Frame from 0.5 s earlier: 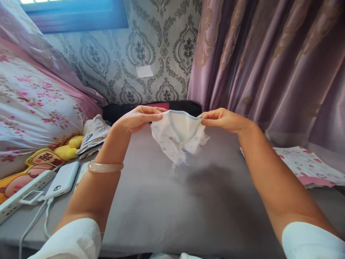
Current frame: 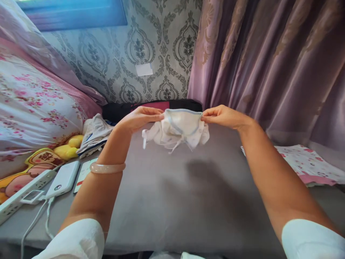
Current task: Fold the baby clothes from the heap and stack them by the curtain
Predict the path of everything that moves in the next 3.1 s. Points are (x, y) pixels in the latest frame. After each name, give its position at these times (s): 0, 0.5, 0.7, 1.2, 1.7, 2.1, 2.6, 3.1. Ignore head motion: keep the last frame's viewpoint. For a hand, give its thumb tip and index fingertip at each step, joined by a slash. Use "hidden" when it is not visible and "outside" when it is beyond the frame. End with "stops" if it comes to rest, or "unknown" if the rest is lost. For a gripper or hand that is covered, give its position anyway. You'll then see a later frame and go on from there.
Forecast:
white baby shirt with blue trim: (180, 130) (181, 145) (183, 142) (182, 132) (180, 133) (177, 158) (178, 178) (178, 177)
left hand: (164, 119)/(165, 118) (164, 122)/(164, 121) (162, 113)/(162, 113) (161, 112)/(160, 114) (158, 112)/(160, 113) (151, 118)/(151, 120) (164, 147)/(165, 149) (168, 146)/(168, 148)
right hand: (201, 122)/(200, 124) (202, 123)/(201, 125) (203, 114)/(201, 116) (197, 110)/(198, 114) (200, 110)/(199, 115) (199, 119)/(199, 126) (190, 147)/(190, 150) (187, 146)/(186, 148)

